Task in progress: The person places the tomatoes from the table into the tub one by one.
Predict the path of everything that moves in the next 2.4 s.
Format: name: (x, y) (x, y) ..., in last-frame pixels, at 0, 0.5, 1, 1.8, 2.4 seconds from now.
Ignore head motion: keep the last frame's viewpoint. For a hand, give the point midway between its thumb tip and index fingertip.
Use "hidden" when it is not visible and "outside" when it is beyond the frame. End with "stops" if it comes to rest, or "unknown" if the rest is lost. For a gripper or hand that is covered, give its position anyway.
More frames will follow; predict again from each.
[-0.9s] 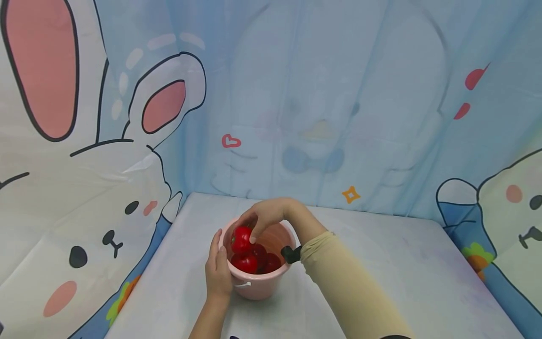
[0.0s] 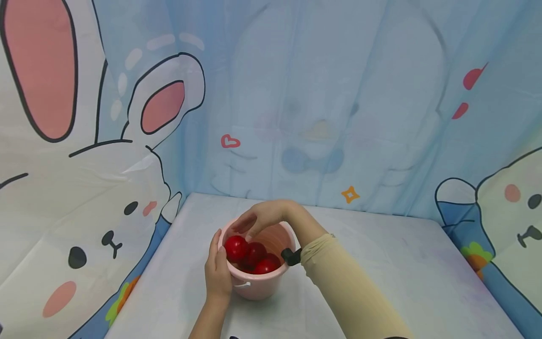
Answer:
right hand: (255, 234) (264, 226) (283, 229) (325, 245) (345, 260)

